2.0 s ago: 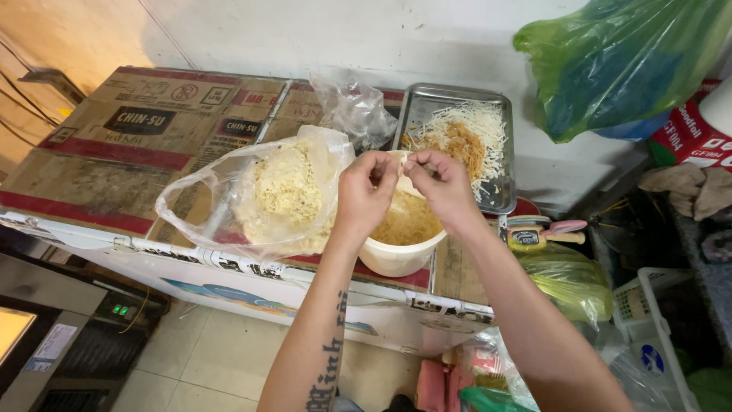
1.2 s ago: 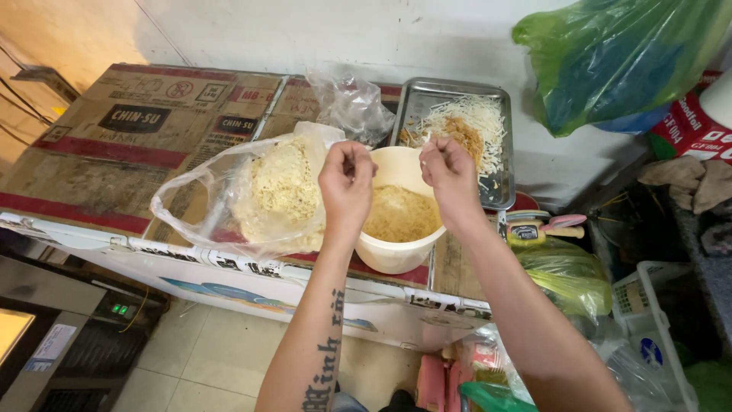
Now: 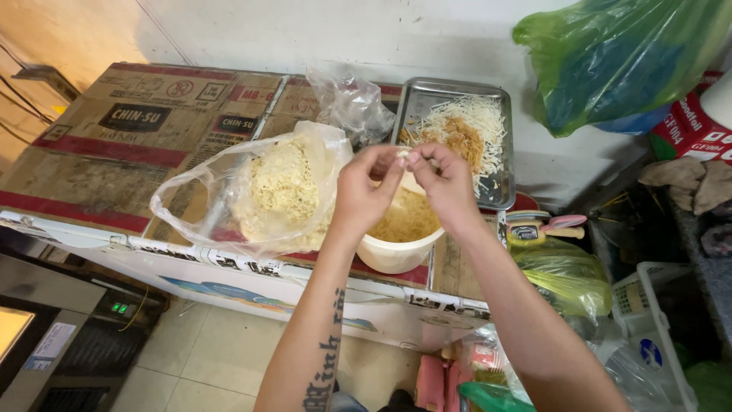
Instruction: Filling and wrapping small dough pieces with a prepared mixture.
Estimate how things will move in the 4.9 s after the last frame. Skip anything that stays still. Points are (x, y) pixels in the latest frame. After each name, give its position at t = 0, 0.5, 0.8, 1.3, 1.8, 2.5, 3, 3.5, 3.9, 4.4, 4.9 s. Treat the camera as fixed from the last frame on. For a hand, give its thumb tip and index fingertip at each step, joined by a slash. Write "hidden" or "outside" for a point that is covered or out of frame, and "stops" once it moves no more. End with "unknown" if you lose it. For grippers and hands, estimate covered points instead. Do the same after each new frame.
small pale dough piece: (403, 154) (412, 152) (415, 152) (401, 157) (410, 158) (423, 148) (400, 156) (401, 160) (400, 161) (426, 146) (411, 156)
left hand: (406, 162)/(402, 154) (397, 157)/(395, 154) (396, 166)/(395, 163) (405, 166)/(403, 164) (389, 159)/(393, 161) (369, 151)/(378, 154) (401, 164)/(402, 163) (394, 165)/(396, 169) (398, 167)/(397, 171) (368, 156)/(376, 157) (400, 168)/(402, 167)
right hand: (412, 150)/(408, 152) (422, 147)/(415, 149) (418, 152)/(414, 149) (409, 152)/(404, 154) (412, 149)/(406, 156) (423, 149)/(415, 150) (407, 158)/(404, 156) (408, 158)/(400, 163) (404, 162)/(400, 162) (435, 144)/(424, 146) (416, 153)/(406, 160)

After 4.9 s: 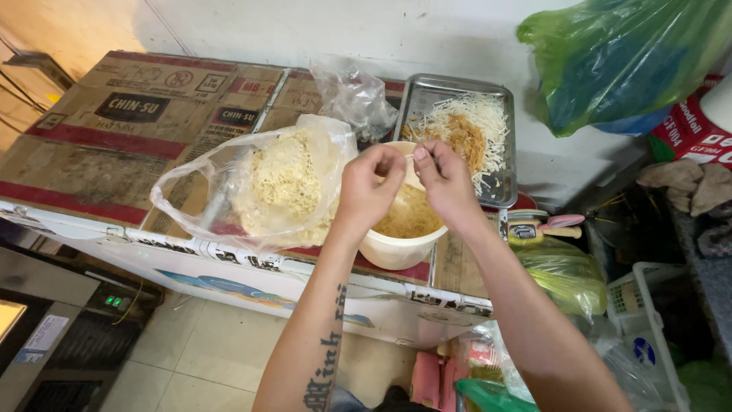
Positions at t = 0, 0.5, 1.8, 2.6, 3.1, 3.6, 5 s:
small pale dough piece: (414, 151) (410, 150) (422, 160) (408, 160) (405, 158) (422, 152) (427, 144)
left hand: (403, 164)/(405, 162) (402, 154)/(404, 163) (415, 169)/(413, 167) (394, 154)/(398, 151) (400, 160)/(401, 163) (380, 152)/(386, 154) (375, 150)/(383, 157)
right hand: (420, 149)/(409, 155) (416, 151)/(411, 150) (425, 160)/(418, 139) (408, 164)/(406, 164) (409, 164)/(408, 167) (423, 153)/(417, 155) (431, 149)/(424, 150)

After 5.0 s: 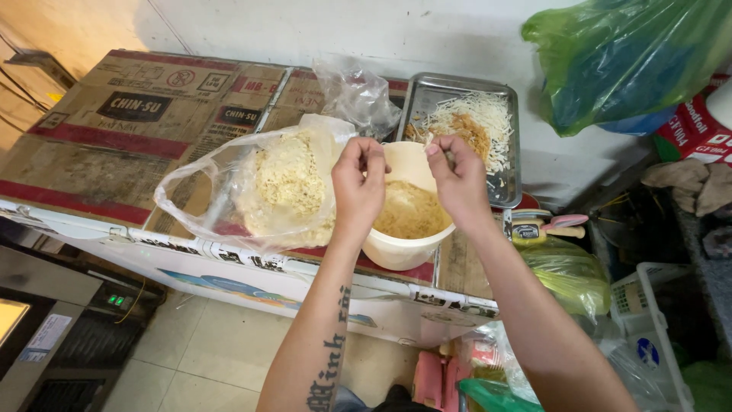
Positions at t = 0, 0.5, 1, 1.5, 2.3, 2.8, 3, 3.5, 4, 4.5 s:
small pale dough piece: (429, 142) (423, 150) (413, 157) (432, 144) (426, 148) (426, 168) (422, 174) (409, 160) stops
left hand: (376, 148)/(385, 155) (402, 160)/(401, 160) (411, 163)/(410, 166) (393, 152)/(398, 155) (386, 153)/(394, 161) (416, 173)/(420, 152) (409, 166)/(410, 161) (405, 155)/(407, 158) stops
right hand: (433, 147)/(426, 148) (428, 149)/(422, 149) (416, 155)/(415, 153) (432, 145)/(428, 143) (438, 143)/(423, 150) (429, 142)/(425, 123) (419, 155)/(407, 135) (414, 158)/(410, 155) stops

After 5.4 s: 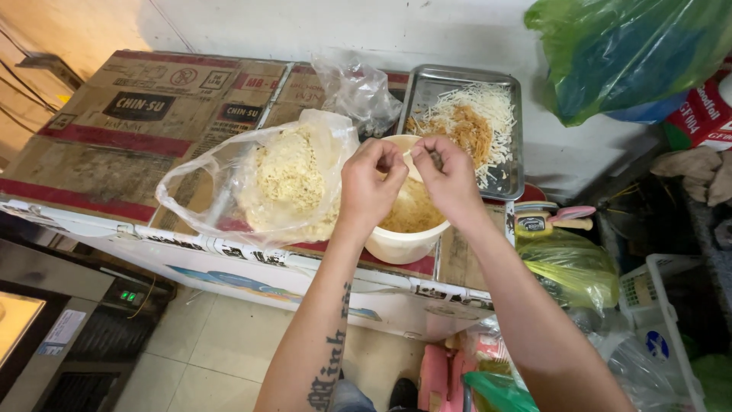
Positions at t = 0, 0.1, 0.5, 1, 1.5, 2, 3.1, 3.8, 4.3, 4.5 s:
small pale dough piece: (413, 151) (418, 146) (420, 148) (430, 139) (427, 141) (420, 143) (424, 153) (413, 153) (439, 153) (414, 150)
left hand: (401, 158)/(398, 162) (399, 157)/(398, 159) (405, 153)/(403, 154) (383, 143)/(391, 148) (393, 147)/(399, 153) (393, 150)/(394, 154) (394, 146)/(403, 144) (412, 152)/(412, 151) (391, 143)/(397, 146) (407, 146)/(411, 149)
right hand: (418, 152)/(412, 152) (420, 149)/(414, 149) (420, 146)/(415, 148) (432, 143)/(425, 145) (428, 144)/(423, 145) (421, 148)/(417, 147) (431, 147)/(418, 128) (418, 150)/(413, 152) (420, 153)/(424, 142) (416, 155)/(413, 152)

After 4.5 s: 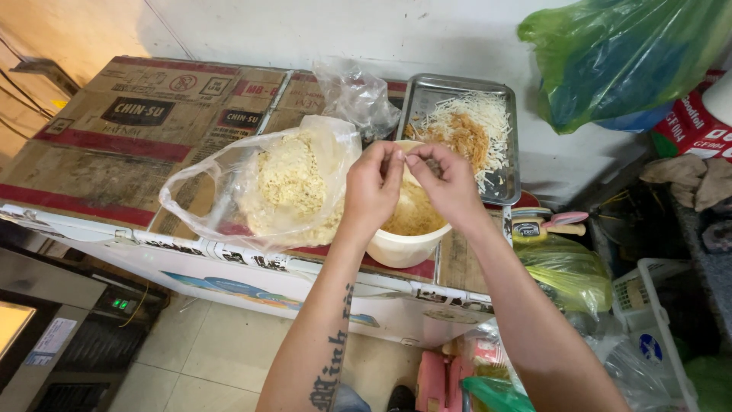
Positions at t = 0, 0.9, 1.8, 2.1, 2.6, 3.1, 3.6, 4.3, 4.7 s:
small pale dough piece: (407, 158) (420, 166) (410, 158) (422, 154) (407, 156) (425, 148) (424, 171) (416, 163) (404, 157)
left hand: (401, 154)/(405, 156) (411, 165)/(415, 163) (407, 161)/(407, 159) (399, 155)/(399, 154) (404, 158)/(404, 162) (386, 154)/(390, 159) (405, 162)/(409, 151) (396, 153)/(401, 154) (399, 154)/(405, 154)
right hand: (410, 163)/(406, 160) (421, 163)/(416, 136) (411, 163)/(409, 162) (419, 162)/(415, 160) (410, 161)/(408, 161) (427, 149)/(419, 150) (425, 153)/(423, 132) (425, 157)/(417, 146) (408, 163)/(405, 161)

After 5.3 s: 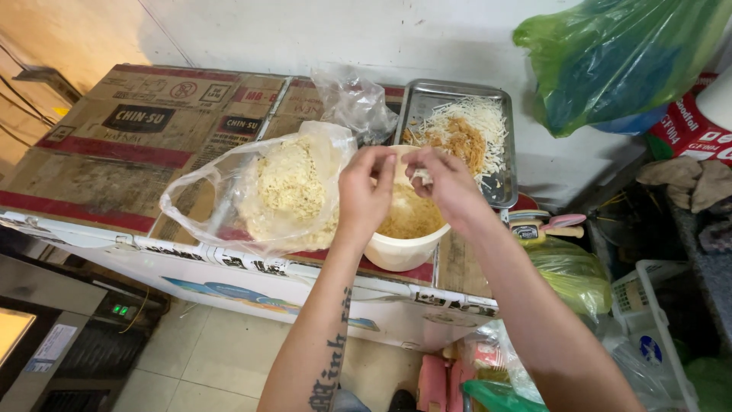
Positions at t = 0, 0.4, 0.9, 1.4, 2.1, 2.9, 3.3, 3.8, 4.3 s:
small pale dough piece: (421, 175) (412, 170) (401, 163) (414, 161) (428, 156) (417, 162) (410, 170) (408, 166) (417, 164)
left hand: (394, 157)/(397, 153) (404, 174)/(404, 171) (393, 157)/(396, 155) (384, 158)/(389, 156) (376, 150)/(385, 153) (400, 159)/(398, 153) (402, 160)/(404, 160) (398, 156)/(405, 162) (389, 155)/(396, 160)
right hand: (426, 148)/(409, 158) (412, 170)/(406, 148) (407, 164)/(401, 165) (414, 161)/(410, 160) (430, 157)/(425, 156) (424, 162)/(421, 159) (416, 170)/(412, 168) (414, 165)/(412, 163) (419, 161)/(416, 160)

